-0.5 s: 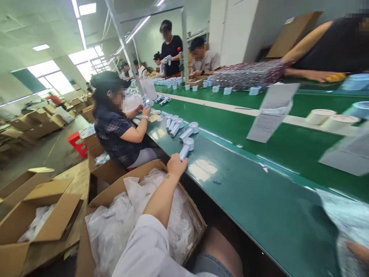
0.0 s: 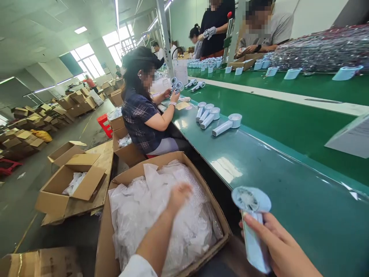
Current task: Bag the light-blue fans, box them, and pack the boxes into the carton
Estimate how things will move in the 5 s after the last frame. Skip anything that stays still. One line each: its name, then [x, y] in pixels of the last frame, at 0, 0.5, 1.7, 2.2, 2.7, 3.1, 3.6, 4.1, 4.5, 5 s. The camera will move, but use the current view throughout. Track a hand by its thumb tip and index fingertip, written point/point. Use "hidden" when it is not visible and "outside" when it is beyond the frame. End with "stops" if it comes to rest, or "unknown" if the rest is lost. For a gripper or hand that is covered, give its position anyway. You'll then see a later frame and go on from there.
light-blue handheld fan: [254, 223] [214, 231] outside outside outside outside outside outside outside hidden
bubble-wrap bag: hidden [153, 174] [228, 231] [229, 215] [228, 212] [232, 217] [231, 222] [247, 254] outside hidden
left hand: [185, 184]/[186, 190] [161, 186]/[162, 189] [219, 230]/[223, 232] [217, 229]/[213, 228] [224, 236]/[225, 234] [229, 254]/[241, 257] [234, 270]/[249, 275] outside outside unknown
right hand: [239, 211]/[238, 206] [218, 229]/[213, 230] [236, 271]/[235, 256] [273, 272]/[259, 255] [252, 274]/[245, 239] [248, 272]/[246, 240] [250, 267]/[254, 252] outside outside unknown

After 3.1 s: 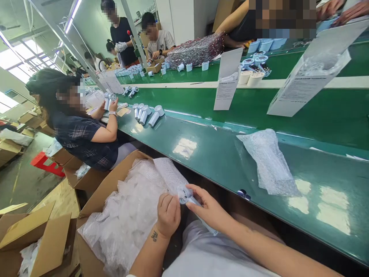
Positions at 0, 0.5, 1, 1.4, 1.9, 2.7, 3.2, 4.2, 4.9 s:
light-blue handheld fan: [195, 205] [200, 210] [202, 219] [216, 226] [255, 191] [276, 169] [282, 164] stops
light-blue handheld fan: [146, 115] [146, 115] [146, 115] [146, 115] [146, 115] [167, 125] [167, 125] [179, 185] [186, 204]
bubble-wrap bag: [171, 177] [175, 181] [183, 192] [213, 220] [255, 191] [271, 168] [275, 162] stops
bubble-wrap bag: hidden hidden hidden hidden hidden hidden hidden [149, 167] [163, 175]
left hand: [177, 201]/[181, 197] [184, 208]/[190, 204] [194, 211]/[188, 213] [205, 243]/[207, 242] [238, 167]/[241, 166] [166, 127]/[165, 128] [172, 126]/[166, 124] [151, 173]/[149, 174] [156, 187]/[158, 190]
right hand: [188, 202]/[185, 186] [190, 200]/[192, 190] [195, 202]/[203, 207] [240, 247]/[246, 247] [262, 160]/[243, 172] unknown

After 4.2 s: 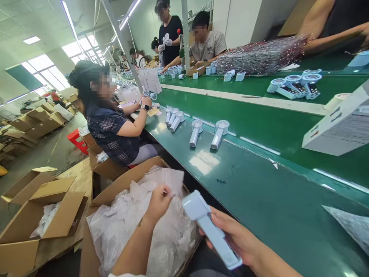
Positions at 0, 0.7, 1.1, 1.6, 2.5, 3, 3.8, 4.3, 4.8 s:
light-blue handheld fan: [209, 227] [218, 267] [231, 269] outside [338, 224] [343, 235] stops
light-blue handheld fan: [219, 134] [219, 134] [219, 134] [219, 134] [221, 131] [225, 237] [214, 261] [210, 246] [217, 270]
bubble-wrap bag: [171, 183] [188, 204] [198, 209] outside [333, 218] [342, 235] stops
bubble-wrap bag: hidden hidden hidden hidden hidden hidden [173, 216] [180, 237] [182, 248]
left hand: [173, 193]/[169, 193] [178, 217]/[178, 219] [194, 248]/[201, 248] [207, 267]/[207, 273] [224, 142]/[220, 146] [173, 196]/[172, 201] [167, 206]/[162, 198] [178, 228]/[179, 230] [197, 247]/[187, 244]
right hand: [210, 215]/[197, 211] [209, 253]/[198, 235] [221, 243]/[219, 239] outside [318, 224]/[338, 201] [216, 222]/[210, 215] [210, 242]/[199, 242] [206, 229]/[197, 229] [209, 258]/[195, 243]

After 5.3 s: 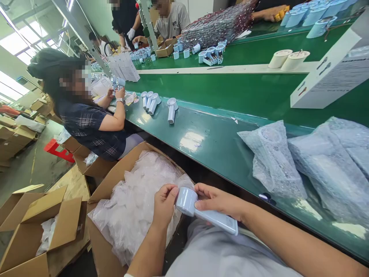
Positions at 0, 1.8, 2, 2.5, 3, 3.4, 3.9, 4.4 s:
light-blue handheld fan: [205, 211] [216, 168] [238, 148] [250, 148] stops
light-blue handheld fan: [172, 109] [172, 109] [171, 107] [201, 152] [203, 208] [202, 202] [186, 206] [202, 213]
bubble-wrap bag: [180, 189] [221, 172] [236, 149] [249, 151] stops
bubble-wrap bag: hidden hidden hidden hidden hidden [134, 174] [165, 190] [184, 176]
left hand: [177, 188]/[178, 190] [240, 169]/[228, 164] [178, 111]/[173, 111] [200, 167]/[197, 165] [151, 169]/[147, 172] [143, 172]/[141, 172] [175, 196]/[168, 187] [172, 197]/[176, 194]

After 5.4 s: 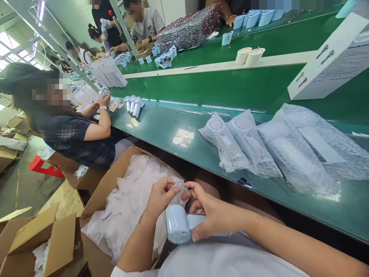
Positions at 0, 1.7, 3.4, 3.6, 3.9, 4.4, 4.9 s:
light-blue handheld fan: [190, 224] [305, 273] hidden hidden hidden hidden hidden
bubble-wrap bag: [178, 192] [277, 246] hidden hidden hidden hidden hidden
left hand: [179, 188]/[176, 189] [263, 228]/[269, 236] unknown
right hand: [194, 239]/[183, 185] [292, 250]/[299, 262] outside outside unknown

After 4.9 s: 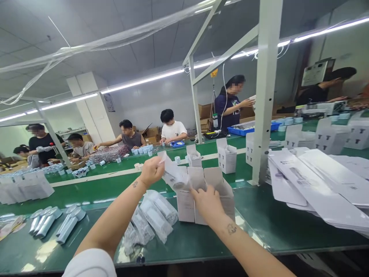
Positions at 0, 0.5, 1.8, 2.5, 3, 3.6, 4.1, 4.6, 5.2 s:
light-blue handheld fan: [163, 206] [163, 206] [163, 206] [163, 206] [163, 206] [165, 190] [185, 172] [190, 180] [176, 191]
light-blue handheld fan: [174, 174] [183, 188] hidden [144, 162] [145, 170] stops
bubble-wrap bag: [163, 206] [163, 206] [163, 206] [163, 206] [163, 206] [166, 191] [185, 172] [190, 178] [176, 190]
bubble-wrap bag: [173, 172] [183, 186] hidden [144, 161] [144, 168] stops
small white product box: [186, 202] [186, 206] [186, 211] [146, 167] [145, 171] stops
small white product box: [201, 199] [201, 202] [200, 203] [192, 197] [189, 197] [189, 197] [189, 197] [189, 197] [182, 202]
small white product box: [222, 199] [221, 198] [218, 193] [213, 194] [208, 192] [207, 191] [210, 192] [210, 189] [205, 194]
left hand: [163, 162]/[160, 169] [180, 173]/[177, 175] [198, 207]/[188, 193] [145, 168]/[147, 166] [159, 191]/[164, 188] [160, 199]/[168, 193] [182, 176]/[183, 170] [190, 191]/[188, 177] [173, 209]/[178, 201]
right hand: [202, 201]/[192, 194] [204, 206]/[192, 198] [203, 200]/[200, 191] [203, 193]/[197, 195] [201, 197]/[193, 197] [202, 197]/[192, 195] [204, 197]/[190, 191] [207, 201]/[192, 194] [199, 194]/[201, 196]

